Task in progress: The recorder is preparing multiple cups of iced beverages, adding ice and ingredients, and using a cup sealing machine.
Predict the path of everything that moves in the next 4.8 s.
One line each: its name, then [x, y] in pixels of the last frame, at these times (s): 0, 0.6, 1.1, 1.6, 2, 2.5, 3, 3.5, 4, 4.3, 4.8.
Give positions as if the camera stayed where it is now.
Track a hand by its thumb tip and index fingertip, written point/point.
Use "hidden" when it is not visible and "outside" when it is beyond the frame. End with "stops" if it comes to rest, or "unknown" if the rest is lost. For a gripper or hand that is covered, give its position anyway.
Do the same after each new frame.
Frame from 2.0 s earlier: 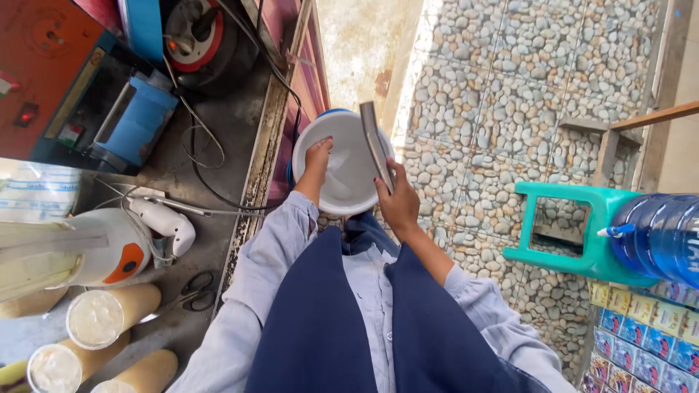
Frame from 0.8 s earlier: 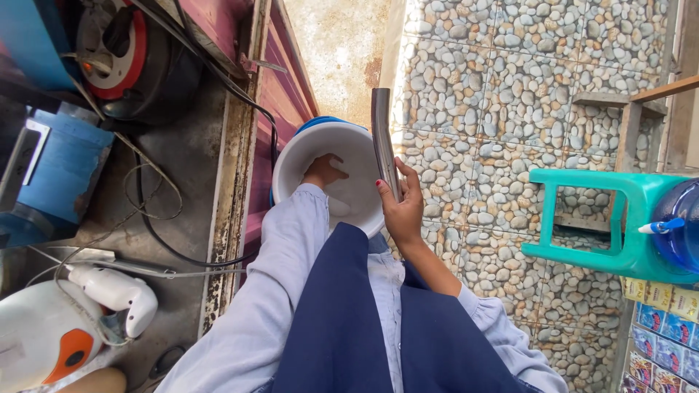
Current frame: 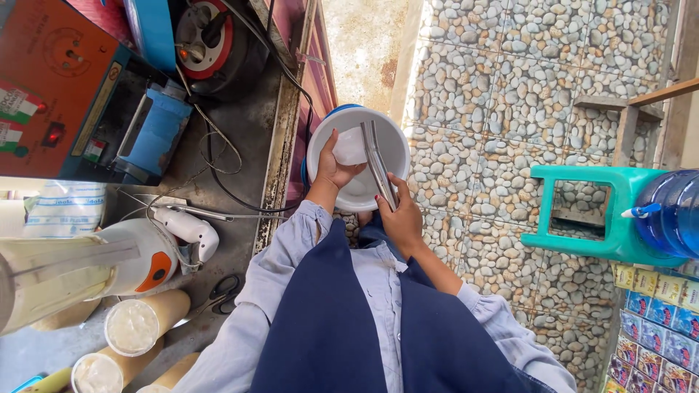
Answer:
bent metal pipe: [377, 164] [372, 171] [377, 159] [370, 168] [368, 172] [366, 170] [457, 77] [370, 158] [384, 147] [387, 150] [333, 182]
chunk of ice: [349, 146] [348, 151] [336, 153] [342, 147] [341, 146] [342, 149] [342, 148] [340, 150] hidden hidden hidden
left hand: [334, 129]/[350, 129] [331, 134]/[344, 134] [324, 134]/[335, 139] [321, 130]/[338, 130] [336, 123]/[349, 131] [325, 127]/[347, 129] [325, 137]/[337, 131] [325, 137]/[333, 134] [340, 149]/[338, 142] [337, 147]/[332, 150] [351, 176]/[357, 166]
right hand: [378, 196]/[391, 174] [379, 191]/[393, 171] [379, 191]/[392, 173] [376, 196]/[385, 178] [373, 205]/[382, 184] [373, 201]/[381, 182] [420, 141]/[457, 116] [379, 196]/[387, 175] [386, 181]/[398, 160] [388, 184]/[401, 164] [356, 217]/[357, 188]

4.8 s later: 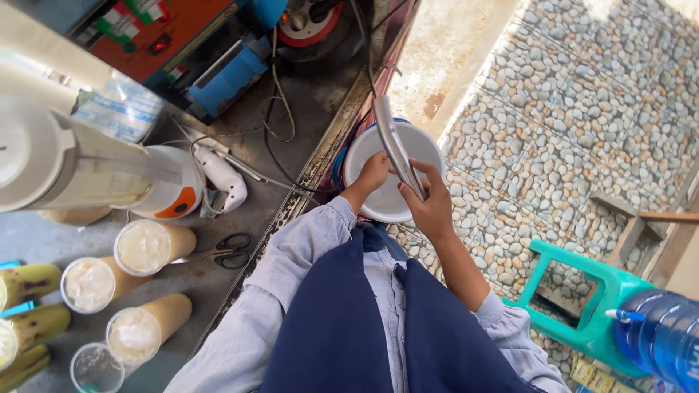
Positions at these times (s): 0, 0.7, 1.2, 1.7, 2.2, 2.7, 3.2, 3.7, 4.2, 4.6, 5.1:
bent metal pipe: [394, 147] [189, 135] [181, 123] [188, 108] stops
clear plastic cup with brown mix: [97, 369] [97, 369] [97, 369] [58, 354] [19, 384] outside [301, 172] [347, 121] [342, 127] [345, 120] [343, 116]
left hand: [390, 162]/[399, 156] [235, 211]/[235, 203] [165, 309]/[160, 312] [113, 320]/[58, 365] [74, 340]/[28, 372] [51, 345]/outside [332, 192]/[299, 143] [367, 146]/[345, 104] [361, 147]/[344, 106] [362, 141]/[345, 103] [362, 140]/[345, 99]
right hand: [403, 186]/[414, 161] [216, 171]/[210, 143] [195, 156]/[184, 138] [148, 221]/[149, 221] [157, 251]/[158, 253] [185, 225]/[182, 227] [381, 139]/[379, 140] [370, 176]/[366, 173] [359, 151]/[356, 141] [383, 169]/[381, 165] [377, 168]/[378, 166]

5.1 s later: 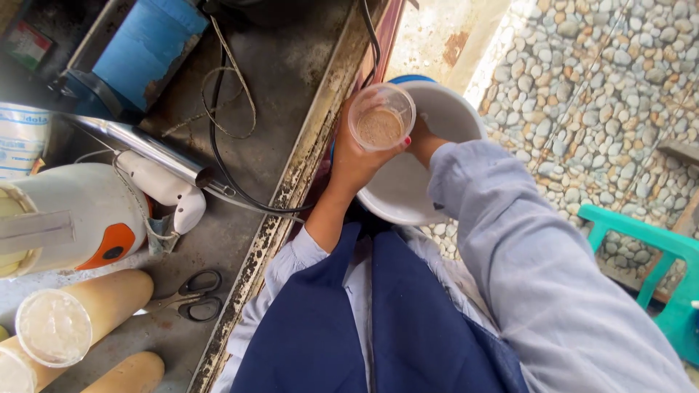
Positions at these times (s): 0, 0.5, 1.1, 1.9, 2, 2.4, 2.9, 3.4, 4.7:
clear plastic cup with brown mix: [381, 118] [381, 118] [390, 112] [393, 135] [390, 135] [399, 138] [393, 143] [387, 140] [381, 156]
white plastic rice paddle: hidden [385, 176] [430, 160] [446, 109] [457, 121] [442, 142] [426, 165] [412, 183] hidden
left hand: [409, 144]/[377, 90] [409, 142]/[375, 89] [417, 138]/[389, 89] [416, 160]/[384, 115] [415, 155]/[384, 109] [424, 164]/[391, 108] [418, 167]/[385, 113] [412, 164]/[382, 118] [406, 178]/[375, 131]
right hand: [407, 155]/[407, 151] [401, 155]/[403, 155] [460, 146]/[453, 151] [490, 118]/[487, 121] [493, 127]/[493, 129] [413, 145]/[414, 145] [409, 159]/[410, 160] [434, 167]/[430, 171] [422, 168]/[423, 164]

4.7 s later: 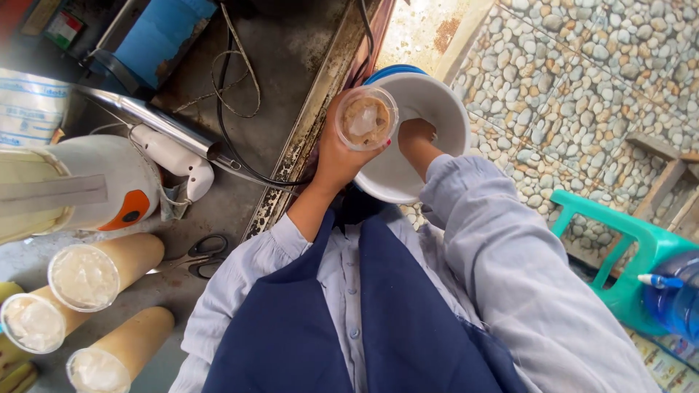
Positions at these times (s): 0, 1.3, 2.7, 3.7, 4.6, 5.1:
clear plastic cup with brown mix: [366, 119] [357, 113] [364, 120] [361, 125] [356, 124] [377, 144]
white plastic rice paddle: hidden [387, 160] [427, 78] hidden [384, 156] [407, 131]
left hand: [390, 144]/[360, 92] [384, 135]/[351, 85] [386, 143]/[357, 95] [382, 150]/[352, 97] [380, 148]/[352, 96] [395, 164]/[372, 115]
right hand: [414, 141]/[415, 137] [407, 150]/[407, 157] [449, 104]/[448, 91] [386, 151]/[389, 155] [411, 149]/[402, 147] [443, 144]/[434, 134]

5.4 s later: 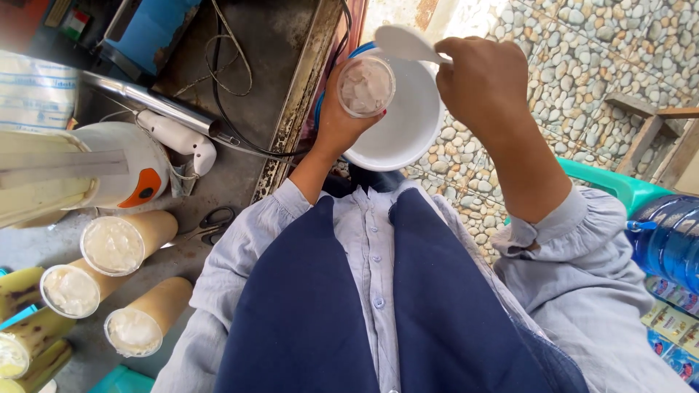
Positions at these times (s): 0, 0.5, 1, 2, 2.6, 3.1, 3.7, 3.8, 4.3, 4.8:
clear plastic cup with brown mix: [365, 87] [345, 98] [333, 97] [351, 105] [371, 107] [368, 111] [353, 99] [354, 97] [356, 103] [345, 102]
white plastic rice paddle: [413, 46] hidden hidden [413, 105] [394, 85] [389, 96] hidden hidden hidden hidden
left hand: [383, 117]/[355, 64] [366, 123]/[335, 72] [356, 122]/[325, 71] [372, 128]/[343, 79] [393, 131]/[361, 85] [388, 133]/[361, 84] [373, 124]/[345, 70] [373, 125]/[346, 73] [375, 128]/[348, 73] [366, 128]/[337, 78]
right hand: [444, 67]/[435, 53] [387, 149]/[388, 146] [378, 141]/[379, 143] [446, 99]/[441, 94] [434, 104]/[415, 82] [407, 134]/[397, 105] [384, 147]/[385, 146] [381, 150]/[382, 149] [370, 146]/[372, 148] [377, 135]/[371, 133]

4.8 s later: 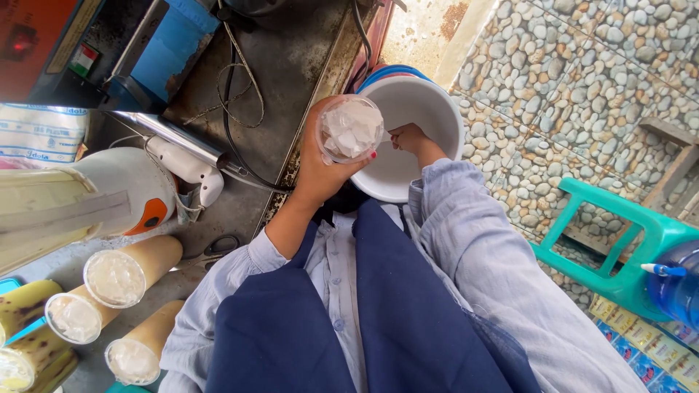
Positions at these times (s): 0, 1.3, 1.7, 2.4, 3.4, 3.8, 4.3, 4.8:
clear plastic cup with brown mix: [349, 129] [415, 133] [415, 136] [433, 140] [447, 152] [436, 162] [424, 170] [420, 181]
white plastic rice paddle: hidden [463, 122] [464, 132] [463, 149] [481, 161] [473, 174] [466, 157] [440, 190]
left hand: [374, 159]/[341, 100] [435, 159]/[409, 108] [437, 164]/[411, 109] [449, 175]/[439, 106] [468, 187]/[451, 117] [452, 203]/[438, 127] [444, 205]/[423, 135] [450, 206]/[415, 148]
right hand: [393, 139]/[387, 135] [523, 122]/[499, 115] [490, 164]/[485, 140] [512, 168]/[483, 158] [541, 172]/[497, 169] [534, 188]/[497, 182] [505, 196]/[483, 175] [473, 230]/[469, 219]

